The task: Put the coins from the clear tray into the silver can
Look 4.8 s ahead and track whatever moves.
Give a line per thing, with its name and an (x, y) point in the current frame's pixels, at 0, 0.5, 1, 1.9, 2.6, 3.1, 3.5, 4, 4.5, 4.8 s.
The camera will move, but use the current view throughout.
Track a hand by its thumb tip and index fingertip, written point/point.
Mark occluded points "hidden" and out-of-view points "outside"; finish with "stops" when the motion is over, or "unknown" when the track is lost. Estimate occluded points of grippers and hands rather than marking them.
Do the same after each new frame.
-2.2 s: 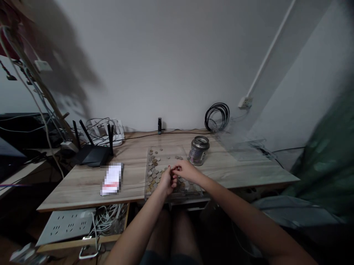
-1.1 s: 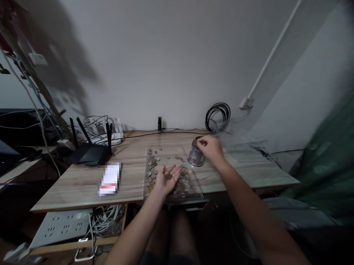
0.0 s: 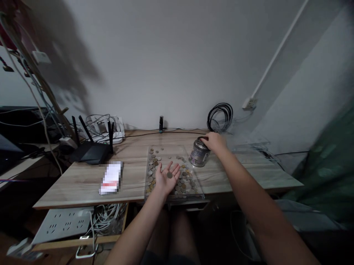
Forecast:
handful of coins: hidden hidden hidden hidden hidden (156, 175) (149, 169) (145, 170) (146, 173) (152, 173)
left hand: (162, 162)/(172, 160) (171, 165)/(173, 162) (174, 179)/(168, 171) (165, 194)/(173, 191) (157, 194)/(161, 194) (159, 169)/(160, 166) (148, 163)/(150, 160) (144, 163)/(144, 161) (146, 167)/(146, 164) (150, 168)/(151, 166)
right hand: (201, 140)/(202, 140) (199, 141)/(199, 143) (180, 176)/(177, 165) (181, 196)/(174, 189) (196, 191)/(190, 193) (165, 168)/(162, 164) (154, 195)/(152, 175) (153, 194)/(151, 191) (163, 193)/(160, 195) (152, 159)/(151, 157)

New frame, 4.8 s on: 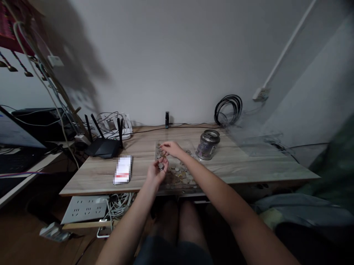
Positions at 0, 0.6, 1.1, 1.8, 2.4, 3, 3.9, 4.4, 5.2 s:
handful of coins: (161, 166) (158, 171) (165, 172) (178, 167) (184, 164) (184, 172) (182, 169) (180, 174) (179, 170)
left hand: (159, 162)/(160, 159) (159, 165)/(158, 164) (165, 165)/(165, 164) (179, 163)/(180, 160) (185, 161)/(185, 165) (187, 165)/(191, 168) (181, 162)/(187, 163) (179, 160)/(186, 164) (173, 159)/(182, 159)
right hand: (160, 153)/(159, 151) (166, 180)/(163, 175) (183, 186)/(177, 180) (181, 159)/(182, 164) (198, 141)/(196, 141) (214, 132)/(213, 132) (210, 132)/(210, 132) (193, 147)/(192, 148) (191, 149)/(189, 149)

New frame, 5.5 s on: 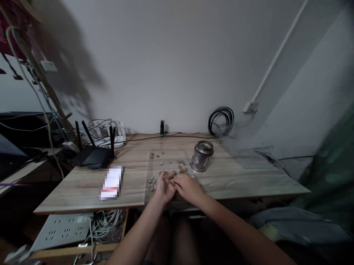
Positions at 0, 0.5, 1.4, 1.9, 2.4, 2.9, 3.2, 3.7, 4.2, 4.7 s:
handful of coins: (170, 178) (176, 181) (176, 182) (177, 182) (175, 181) (175, 180) hidden hidden hidden hidden
left hand: (167, 171)/(175, 172) (177, 178)/(179, 176) (177, 176)/(180, 176) (174, 174)/(180, 175) (171, 172)/(178, 172) (166, 169)/(175, 170) (166, 168)/(176, 169) (177, 171)/(178, 167) (175, 191)/(175, 184) (176, 200)/(179, 194)
right hand: (176, 183)/(171, 184) (181, 174)/(180, 177) (205, 142)/(205, 142) (200, 144)/(200, 145) (204, 142)/(206, 144) (191, 154)/(190, 153) (185, 164)/(184, 166) (190, 147)/(190, 146) (180, 189)/(179, 180) (191, 200)/(185, 193)

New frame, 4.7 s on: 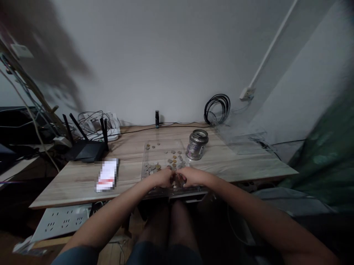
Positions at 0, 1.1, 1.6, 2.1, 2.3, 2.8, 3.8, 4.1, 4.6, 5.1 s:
handful of coins: hidden (165, 168) (169, 169) (169, 171) (168, 172) (171, 172) (173, 174) (173, 169) (175, 173) (172, 172)
left hand: (171, 188)/(175, 182) (166, 166)/(167, 164) (169, 165)/(171, 164) (171, 163)/(171, 168) (172, 162)/(170, 167) (172, 169)/(174, 166) (176, 169)/(177, 169) (175, 163)/(173, 169) (177, 172)/(179, 166) (174, 166)/(176, 165)
right hand: (186, 187)/(180, 180) (180, 176)/(179, 175) (174, 156)/(173, 157) (197, 132)/(199, 132) (177, 151)/(176, 152) (201, 132)/(200, 131) (201, 132)/(200, 131) (177, 153)/(177, 154) (198, 129)/(200, 131) (172, 165)/(172, 165)

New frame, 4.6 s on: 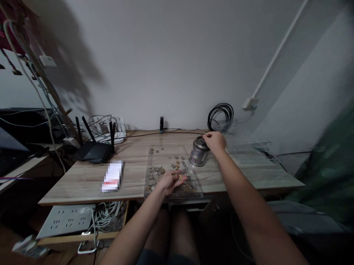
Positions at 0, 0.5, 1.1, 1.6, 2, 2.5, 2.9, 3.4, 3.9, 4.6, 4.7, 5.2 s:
handful of coins: (179, 178) (176, 177) (174, 176) (172, 174) (170, 175) (170, 175) hidden hidden hidden hidden hidden hidden
large gold coin: (182, 177) (178, 176) (178, 174) (176, 172) (201, 138) hidden hidden hidden hidden hidden hidden hidden
left hand: (181, 178)/(182, 172) (178, 171)/(180, 171) (175, 169)/(178, 170) (173, 169)/(176, 168) (171, 169)/(177, 168) (165, 164)/(174, 164) (163, 165)/(172, 165) (162, 163)/(172, 164) (166, 163)/(175, 163) (171, 178)/(166, 171) (166, 181)/(164, 174) (163, 184)/(164, 185)
right hand: (202, 136)/(204, 138) (176, 170)/(176, 170) (204, 140)/(203, 139) (177, 165)/(177, 164) (200, 139)/(199, 138) (184, 156)/(184, 156) (182, 161)/(180, 162) (186, 150)/(186, 151) (203, 138)/(205, 140) (172, 178)/(174, 171) (175, 183)/(175, 173) (179, 193)/(176, 186)

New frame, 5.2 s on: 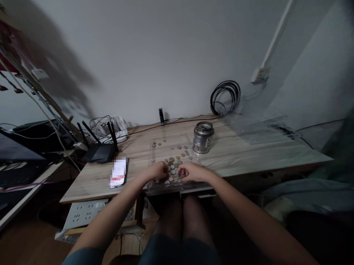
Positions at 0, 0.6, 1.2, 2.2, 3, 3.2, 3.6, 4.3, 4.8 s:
handful of coins: hidden hidden (155, 168) (148, 166) (144, 170) (139, 174) (139, 173) (161, 167) (175, 166)
left hand: (166, 175)/(167, 175) (171, 176)/(172, 177) (156, 161)/(156, 159) (147, 161)/(147, 159) (145, 164)/(142, 165) (140, 165)/(138, 165) (140, 167)/(140, 163) (160, 162)/(161, 160) (174, 165)/(177, 161)
right hand: (182, 181)/(179, 175) (183, 181)/(178, 181) (172, 167)/(170, 160) (164, 184)/(161, 180) (155, 164)/(157, 162) (152, 183)/(155, 176) (153, 184)/(153, 180) (159, 161)/(162, 165) (204, 123)/(204, 122)

